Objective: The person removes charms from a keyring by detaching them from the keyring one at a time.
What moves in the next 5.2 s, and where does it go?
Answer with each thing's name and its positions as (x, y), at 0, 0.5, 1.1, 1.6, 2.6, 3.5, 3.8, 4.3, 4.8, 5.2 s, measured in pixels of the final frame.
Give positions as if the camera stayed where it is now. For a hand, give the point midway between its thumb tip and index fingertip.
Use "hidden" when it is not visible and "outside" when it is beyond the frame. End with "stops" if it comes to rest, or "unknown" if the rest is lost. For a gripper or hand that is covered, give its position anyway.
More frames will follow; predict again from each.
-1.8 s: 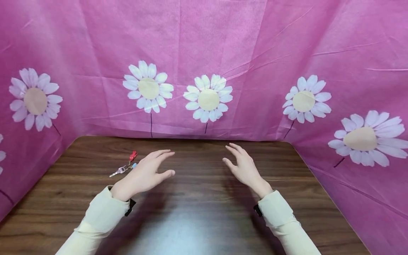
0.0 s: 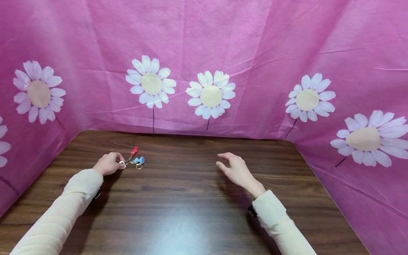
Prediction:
keyring with key and blue charm: (131, 163) (137, 159) (145, 151) (162, 153) (186, 162) (194, 157) (197, 160) (199, 162) (198, 158) (198, 164)
red charm: (135, 151) (135, 152) (144, 151) (162, 155) (190, 164) (211, 157) (213, 156) (212, 159) (215, 159) (216, 160)
left hand: (125, 167) (133, 154) (142, 144) (160, 146) (191, 154) (193, 159) (200, 161) (203, 160) (200, 155) (200, 156)
right hand: (221, 160) (221, 157) (221, 152) (213, 156) (186, 169) (203, 158) (205, 156) (205, 159) stops

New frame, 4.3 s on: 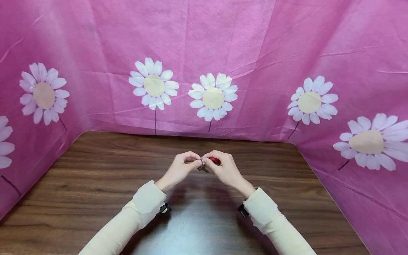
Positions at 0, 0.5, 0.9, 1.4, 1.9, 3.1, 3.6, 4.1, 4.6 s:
keyring with key and blue charm: (202, 164) (200, 161) (201, 166) (203, 168) (202, 170) (198, 172) (199, 171) (204, 171) (200, 166)

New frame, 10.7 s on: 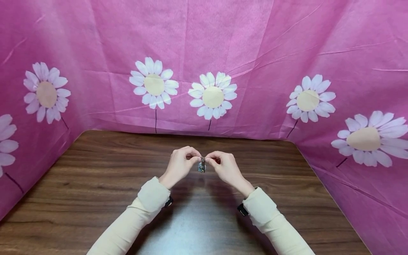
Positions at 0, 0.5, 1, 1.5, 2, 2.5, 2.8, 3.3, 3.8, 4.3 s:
keyring with key and blue charm: (201, 164) (201, 164) (199, 165) (199, 163) (190, 159) (192, 164) stops
left hand: (204, 158) (204, 158) (201, 157) (199, 156) (194, 152) (194, 158) stops
right hand: (209, 160) (209, 160) (207, 161) (208, 161) (210, 160) (217, 158) (216, 156) (219, 158) (221, 158) (220, 154)

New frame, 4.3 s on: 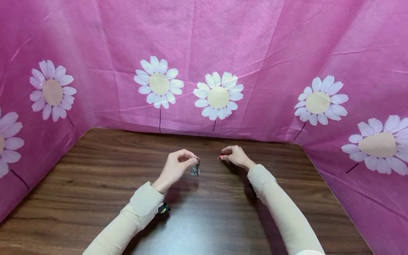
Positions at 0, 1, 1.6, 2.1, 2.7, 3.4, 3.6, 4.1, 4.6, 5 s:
keyring with key and blue charm: (196, 167) (200, 169) (202, 167) (203, 167) (201, 167) (205, 166) (206, 165) (203, 163) (202, 167) (201, 169)
right hand: (225, 156) (209, 170) (201, 173) (207, 171) (207, 171) (210, 168) (212, 167) (210, 164) (208, 167) (208, 170)

